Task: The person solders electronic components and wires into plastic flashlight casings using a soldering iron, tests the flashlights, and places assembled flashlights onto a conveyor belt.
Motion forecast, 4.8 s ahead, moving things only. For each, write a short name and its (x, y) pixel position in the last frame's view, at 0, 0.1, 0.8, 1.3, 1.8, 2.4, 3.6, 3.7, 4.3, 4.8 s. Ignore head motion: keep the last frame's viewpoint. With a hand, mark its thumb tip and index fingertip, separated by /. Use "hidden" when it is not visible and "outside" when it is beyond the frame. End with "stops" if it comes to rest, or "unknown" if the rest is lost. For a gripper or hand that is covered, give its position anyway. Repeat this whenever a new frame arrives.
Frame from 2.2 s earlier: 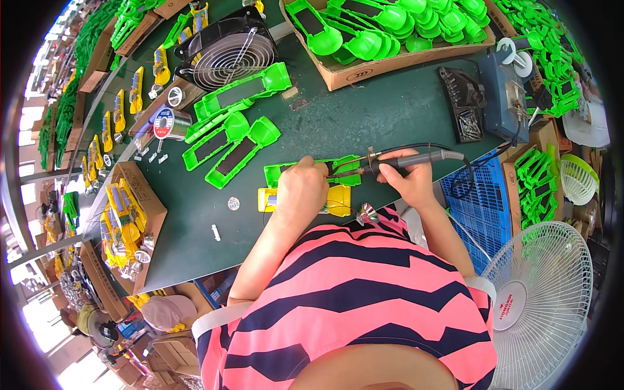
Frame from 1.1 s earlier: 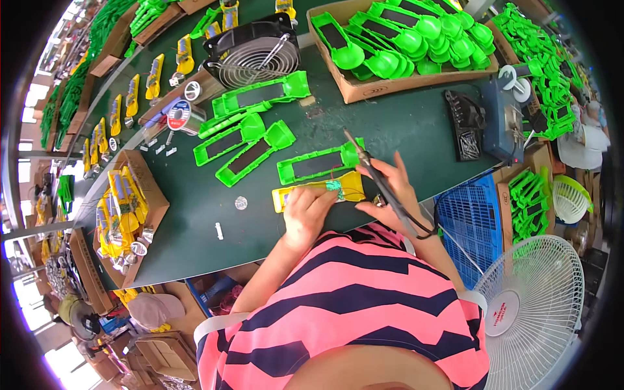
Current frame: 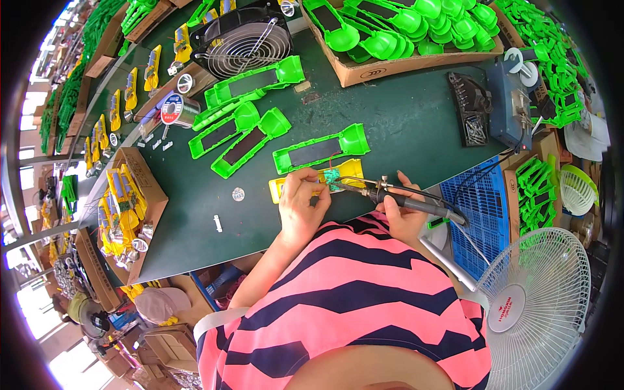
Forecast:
soldering iron: (395, 199) (395, 199) (410, 192) (413, 195) (405, 196) (407, 198) (413, 188) (421, 183) (455, 174) (463, 158)
green flashlight casing: (320, 149) (320, 149) (320, 149) (320, 149) (320, 149) (320, 149) (320, 149) (320, 149) (317, 156) (216, 17)
yellow flashlight casing with circuit board: (317, 181) (317, 181) (318, 182) (318, 181) (317, 183) (317, 180) (317, 179) (318, 178) (320, 179) (241, 22)
left hand: (325, 190)/(322, 190) (325, 191)/(323, 190) (323, 191)/(320, 189) (324, 188)/(322, 186) (284, 220)/(276, 215) (321, 200)/(327, 191) (319, 202)/(329, 190) (320, 200)/(329, 189) (283, 177)/(278, 165) (211, 58)/(180, 54)
right hand: (385, 200)/(390, 190) (385, 200)/(390, 191) (409, 193)/(416, 179) (404, 199)/(411, 185) (397, 198)/(402, 187) (398, 199)/(401, 189) (404, 189)/(408, 180) (414, 184)/(419, 173) (446, 169)/(452, 161) (455, 154)/(460, 149)

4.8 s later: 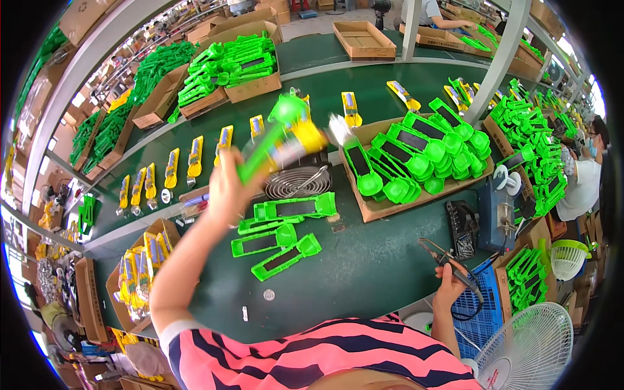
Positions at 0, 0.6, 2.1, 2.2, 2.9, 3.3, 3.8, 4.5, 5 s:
soldering iron: (452, 267) (452, 267) (415, 285) (410, 284) (379, 281) (377, 282) (403, 287) (396, 283) (391, 274)
green flashlight casing: (268, 139) (231, 123) (275, 156) stops
yellow flashlight casing with circuit board: (288, 150) (243, 122) (266, 137) (266, 137) hidden hidden hidden hidden hidden
green flashlight casing: (361, 166) (361, 166) (380, 268) (373, 267) (347, 289) (347, 289) (353, 289) (353, 287) (340, 287)
left hand: (261, 179)/(237, 167) (246, 150)/(253, 134) (345, 296)/(346, 291) (332, 293)/(334, 289) (320, 291)/(322, 290) (320, 291)/(322, 290) (318, 290)/(321, 291) (330, 300)/(336, 294) (350, 298)/(352, 295)
right hand: (446, 266)/(450, 261) (448, 267)/(454, 259) (405, 292)/(415, 276) (401, 291)/(410, 276) (374, 282)/(375, 278) (369, 284)/(370, 279) (393, 292)/(397, 282) (384, 298)/(395, 276) (380, 292)/(383, 270)

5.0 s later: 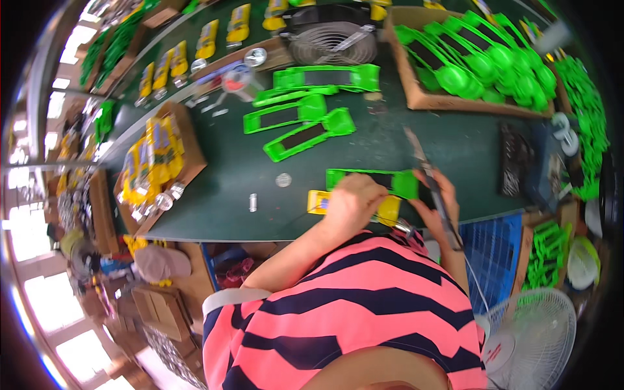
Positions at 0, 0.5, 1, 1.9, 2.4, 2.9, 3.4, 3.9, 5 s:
soldering iron: (431, 183) (448, 189) (437, 179) (396, 197) (399, 189) (428, 226) stops
green flashlight casing: (371, 182) (367, 175) (366, 176) (365, 175) (376, 166) stops
yellow flashlight casing with circuit board: (353, 206) (353, 206) (353, 206) (355, 202) (364, 194) stops
left hand: (379, 198)/(382, 195) (364, 183)/(368, 181) (363, 182)/(367, 181) (364, 181)/(367, 179) (365, 207)/(362, 194) (357, 207)/(362, 198) (363, 201)/(361, 198) stops
right hand: (413, 201)/(424, 175) (436, 191)/(440, 182) (424, 181)/(425, 175) (378, 225)/(398, 182) (385, 212)/(401, 173) (413, 226)/(419, 217) (418, 222)/(427, 214) stops

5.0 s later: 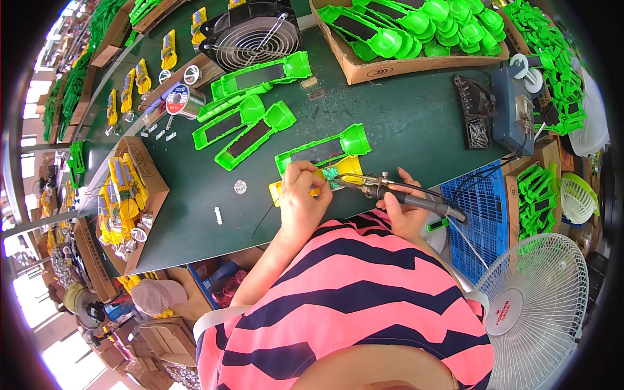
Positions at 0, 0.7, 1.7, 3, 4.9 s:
soldering iron: (398, 196) (408, 195) (405, 192) (428, 180) (378, 50)
green flashlight casing: (322, 151) (322, 151) (322, 151) (324, 150) (209, 3)
yellow flashlight casing with circuit board: (317, 180) (317, 180) (317, 179) (321, 178) outside
yellow flashlight casing with circuit board: (199, 25) (199, 25) (199, 25) (199, 25) (232, 0)
left hand: (324, 188)/(320, 187) (323, 184)/(318, 181) (318, 202)/(330, 189) (292, 174)/(295, 157) (223, 35)/outside
right hand: (386, 198)/(392, 187) (398, 197)/(405, 182) (395, 192)/(399, 185) (423, 179)/(426, 168) (375, 55)/(375, 27)

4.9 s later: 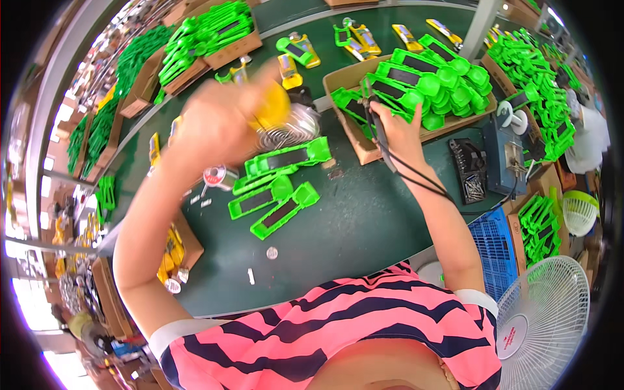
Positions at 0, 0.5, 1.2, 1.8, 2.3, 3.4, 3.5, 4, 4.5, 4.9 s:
soldering iron: (378, 129) (363, 119) (405, 229) (393, 232) (390, 232) (410, 231) (410, 231) (412, 230) (398, 229) (422, 222)
green flashlight casing: (392, 94) (385, 95) (372, 223) (359, 245) (356, 243) (365, 244) (365, 244) (364, 244) (349, 242) (353, 239)
yellow flashlight casing with circuit board: (265, 107) (333, 261) (338, 265) stops
left hand: (253, 128)/(282, 82) (353, 267)/(369, 250) (344, 258)/(348, 252) (327, 246)/(329, 245) (328, 245)/(329, 245) (327, 245)/(328, 246) (327, 245)/(328, 245) (353, 266)/(358, 260) (349, 244)/(350, 241) (354, 240)/(356, 239)
right hand: (376, 134)/(374, 108) (365, 117)/(358, 94) (401, 237)/(397, 218) (389, 233)/(390, 227) (380, 235)/(381, 230) (398, 250)/(404, 223) (399, 248)/(406, 222) (398, 246)/(403, 220) (385, 242)/(385, 221) (418, 224)/(418, 217)

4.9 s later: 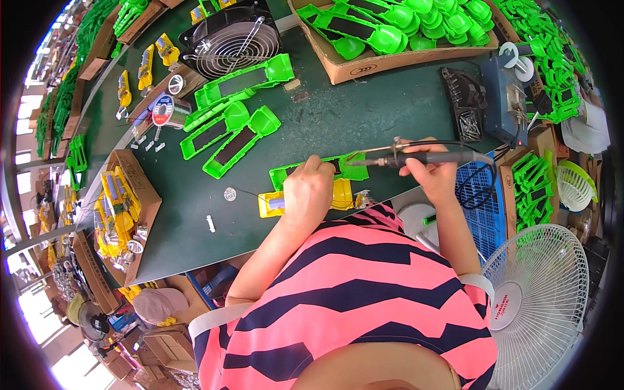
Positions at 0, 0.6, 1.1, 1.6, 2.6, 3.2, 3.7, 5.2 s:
soldering iron: (411, 159) (403, 161) (374, 180) (357, 176) (396, 195) (396, 193) (413, 191) (403, 190)
green flashlight casing: (320, 171) (322, 170) (324, 171) (322, 155) stops
yellow flashlight casing with circuit board: (306, 199) (306, 199) (306, 199) (313, 196) (313, 183) stops
left hand: (329, 175)/(330, 174) (327, 176)/(329, 175) (327, 174)/(329, 174) (325, 186)/(322, 175) (319, 188)/(316, 187) (319, 190)/(317, 188) (318, 188)/(316, 184) (320, 199)/(328, 189)
right hand: (406, 161)/(407, 153) (392, 166)/(391, 158) (364, 202)/(378, 164) (345, 209)/(358, 163) (385, 195)/(391, 184) (385, 195)/(390, 184) (401, 191)/(408, 179) (388, 191)/(392, 184)

